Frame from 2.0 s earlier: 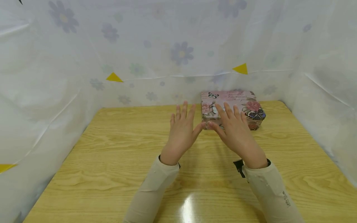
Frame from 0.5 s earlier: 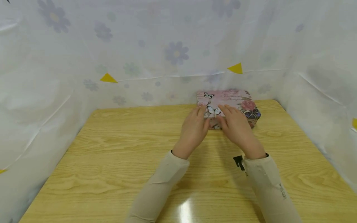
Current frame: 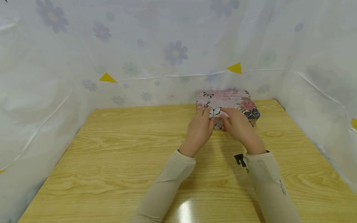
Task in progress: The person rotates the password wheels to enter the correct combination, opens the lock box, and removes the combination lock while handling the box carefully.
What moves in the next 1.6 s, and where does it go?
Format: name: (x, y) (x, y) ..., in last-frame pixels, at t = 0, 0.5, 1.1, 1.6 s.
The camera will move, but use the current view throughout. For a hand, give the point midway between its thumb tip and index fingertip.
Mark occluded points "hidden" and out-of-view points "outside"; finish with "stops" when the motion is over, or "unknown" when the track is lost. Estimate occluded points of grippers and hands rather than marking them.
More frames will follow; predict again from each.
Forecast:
left hand: (214, 113) (218, 116) (221, 121) (224, 124)
right hand: (223, 112) (227, 113) (232, 117) (233, 122)

